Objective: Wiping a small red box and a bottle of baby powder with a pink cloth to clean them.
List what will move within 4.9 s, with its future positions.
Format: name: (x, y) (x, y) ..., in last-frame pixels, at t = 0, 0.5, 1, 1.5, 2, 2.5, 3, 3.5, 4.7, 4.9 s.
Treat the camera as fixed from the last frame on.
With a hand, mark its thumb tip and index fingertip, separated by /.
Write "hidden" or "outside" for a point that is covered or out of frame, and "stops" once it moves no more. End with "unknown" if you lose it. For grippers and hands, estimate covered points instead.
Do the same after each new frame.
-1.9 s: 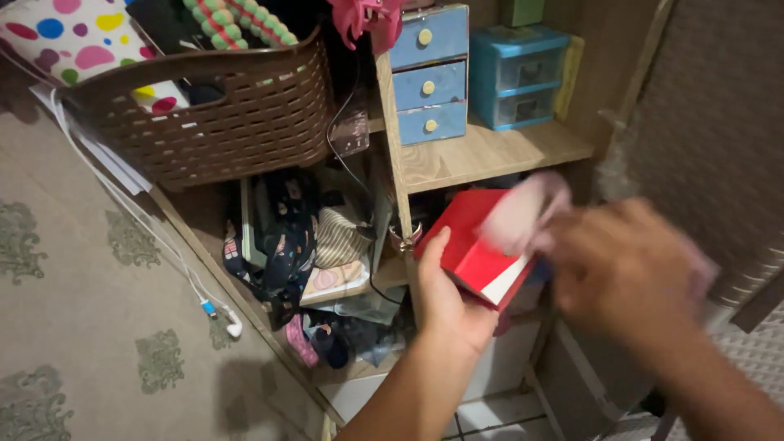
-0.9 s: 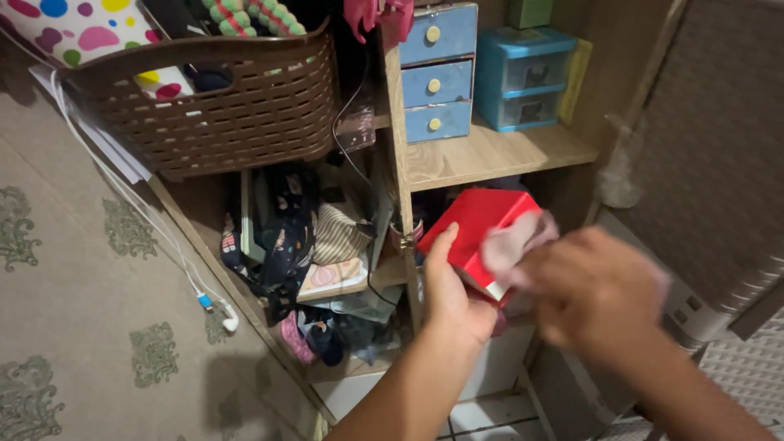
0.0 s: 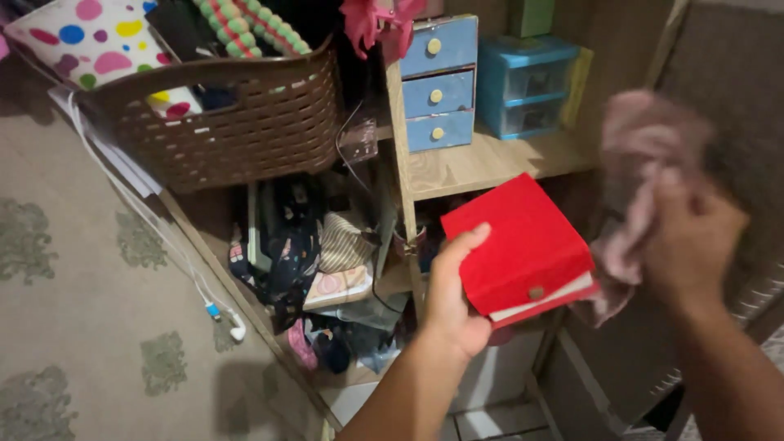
small red box: (519, 249) (556, 300) (564, 305) (567, 269) (562, 270) (552, 267) (494, 249) (585, 270) (523, 245) (508, 290)
pink cloth: (639, 184) (587, 232) (563, 233) (598, 213) (587, 206) (601, 235) (562, 239) (651, 209) (459, 305) (504, 229)
left hand: (475, 230)/(492, 220) (541, 285)/(530, 242) (552, 346)/(545, 248) (572, 304)/(547, 231) (562, 304)/(548, 229) (552, 307)/(526, 224) (467, 254)/(461, 222) (492, 254)/(518, 243) (465, 243)/(509, 236) (470, 241)/(515, 232)
right hand: (655, 185)/(637, 195) (611, 211)/(582, 219) (575, 236)/(552, 250) (600, 212)/(568, 211) (592, 211)/(563, 189) (587, 236)/(563, 212) (585, 237)/(562, 213) (636, 222)/(623, 195) (486, 330)/(460, 292) (532, 260)/(517, 219)

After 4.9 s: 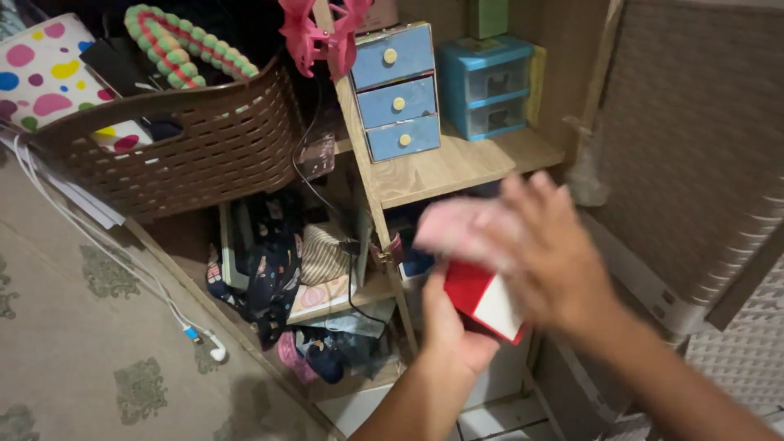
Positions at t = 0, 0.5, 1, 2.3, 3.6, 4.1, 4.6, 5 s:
small red box: (488, 292) (485, 246) (482, 281) (474, 255) (515, 251) (516, 245) (498, 277) (492, 275)
pink cloth: (472, 233) (434, 307) (475, 224) (621, 273) (502, 272) (505, 269) (515, 238) (525, 233)
left hand: (446, 245)/(491, 232) (442, 251)/(486, 232) (428, 249)/(482, 233) (464, 248)/(419, 207) (534, 295)/(495, 224) (537, 299)/(508, 244) (528, 313)/(477, 226) (530, 307)/(430, 191)
right hand: (503, 261)/(482, 222) (467, 301)/(435, 282) (491, 272)/(466, 236) (600, 255)/(593, 250) (496, 340)/(506, 250) (502, 360)/(508, 261) (512, 323)/(516, 257) (531, 312)/(538, 239)

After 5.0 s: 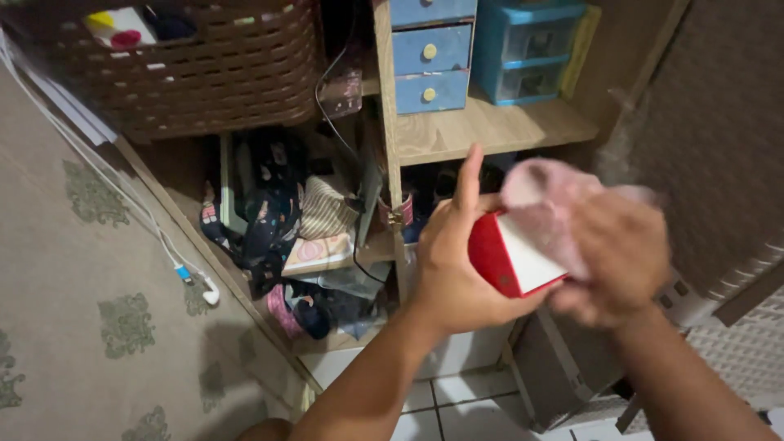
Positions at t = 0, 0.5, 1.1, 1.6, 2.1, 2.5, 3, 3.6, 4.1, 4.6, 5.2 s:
small red box: (519, 249) (545, 202) (471, 203) (496, 218) (509, 221) (514, 226) (510, 224) (495, 257) (517, 235) (506, 232) (663, 132)
pink cloth: (557, 208) (520, 251) (539, 251) (602, 286) (468, 259) (450, 278) (477, 245) (505, 216) (602, 223) (624, 321) (589, 279)
left hand: (552, 286)/(465, 150) (548, 286)/(470, 145) (438, 194)/(399, 143) (421, 191)/(464, 177) (452, 227)/(487, 215) (452, 212)/(501, 204) (457, 210)/(501, 200) (455, 225)/(490, 212) (468, 205)/(468, 198) (461, 171)/(494, 185) (540, 51)/(507, 89)
right hand: (555, 291)/(567, 217) (573, 297)/(560, 244) (542, 281)/(546, 188) (615, 328)/(646, 252) (489, 301)/(480, 247) (480, 322)/(467, 270) (498, 283)/(476, 240) (527, 249)/(525, 195) (642, 188)/(624, 158) (577, 294)/(580, 151) (580, 204)/(704, 106)

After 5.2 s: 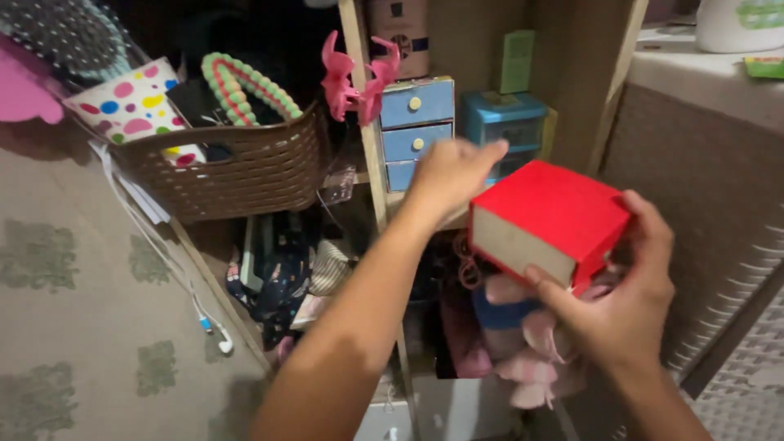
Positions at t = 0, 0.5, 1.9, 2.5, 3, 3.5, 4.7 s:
small red box: (551, 227) (572, 217) (502, 103) (476, 75) (479, 73) (497, 71) (497, 71)
pink cloth: (539, 343) (551, 324) (472, 202) (473, 197) (487, 195) (518, 239) (515, 239)
small green carton: (516, 62) (518, 62) (418, 165) (419, 163) (417, 164) (451, 127) (520, 8)
left hand: (503, 144)/(483, 170) (503, 72)/(513, 21) (442, 167)/(405, 149) (442, 163)/(404, 145) (442, 164)/(402, 146) (474, 137)/(426, 103) (522, 32)/(500, 11)
right hand: (530, 275)/(621, 196) (539, 257)/(647, 184) (481, 146)/(547, 94) (451, 90)/(511, 39) (464, 101)/(495, 43) (506, 180)/(515, 167) (511, 196)/(510, 196)

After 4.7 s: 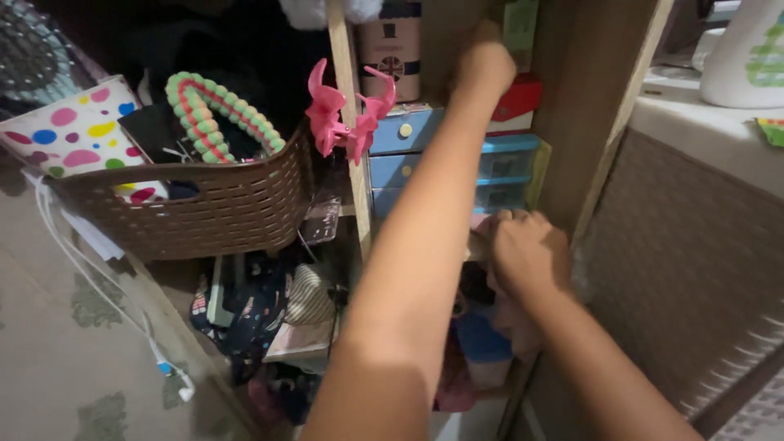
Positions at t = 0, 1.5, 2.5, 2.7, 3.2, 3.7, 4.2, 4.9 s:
pink cloth: (508, 276) outside (435, 346) (451, 302) (451, 284) (453, 287) (459, 272) (424, 335)
small green carton: (518, 32) (516, 47) (516, 47) (516, 47) hidden hidden hidden hidden
white baby powder bottle with orange cap: (750, 51) (733, 35) (507, 275) (480, 334) (490, 355) (494, 331) (493, 327) (486, 298)
left hand: (520, 57)/(497, 32) (781, 49)/(694, 3) (455, 312)/(506, 314) (440, 312)/(484, 329) (455, 329)/(490, 353) (447, 314)/(488, 335) (452, 308)/(495, 332) (432, 315)/(456, 305)
right hand: (506, 231)/(505, 229) outside (474, 381)/(466, 343) (463, 349)/(439, 312) (472, 326)/(457, 291) (462, 334)/(444, 298) (476, 314)/(464, 278) (422, 351)/(407, 315)

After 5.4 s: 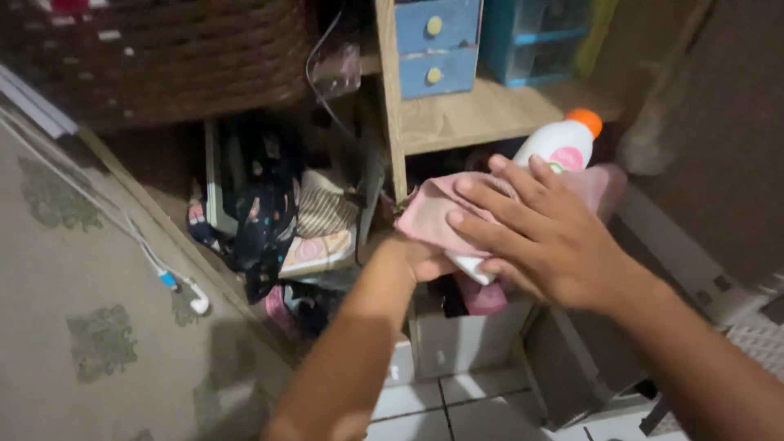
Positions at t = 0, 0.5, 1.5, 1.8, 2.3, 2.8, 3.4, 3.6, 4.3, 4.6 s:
pink cloth: (478, 214) (473, 210) (497, 210) (535, 210) (606, 153) (509, 188) (530, 178) (555, 139) (532, 175) (535, 175)
white baby powder bottle with orange cap: (529, 190) (528, 200) (555, 188) (595, 178) (583, 236) (553, 190) (571, 216) (565, 229) (552, 200) (549, 200)
left hand: (478, 193)/(504, 180) (491, 193)/(518, 192) (515, 197)/(544, 189) (531, 206)/(564, 188) (554, 211)/(580, 219) (489, 177)/(549, 191) (526, 195)/(577, 207) (542, 205)/(578, 187) (523, 199)/(542, 162) (524, 201)/(539, 163)
right hand: (494, 246)/(472, 196) (500, 240)/(475, 194) (542, 238)/(511, 189) (567, 251)/(542, 225) (649, 185)/(616, 162) (547, 264)/(514, 198) (571, 246)/(536, 187) (591, 203)/(567, 138) (535, 268)/(539, 148) (538, 270)/(537, 153)

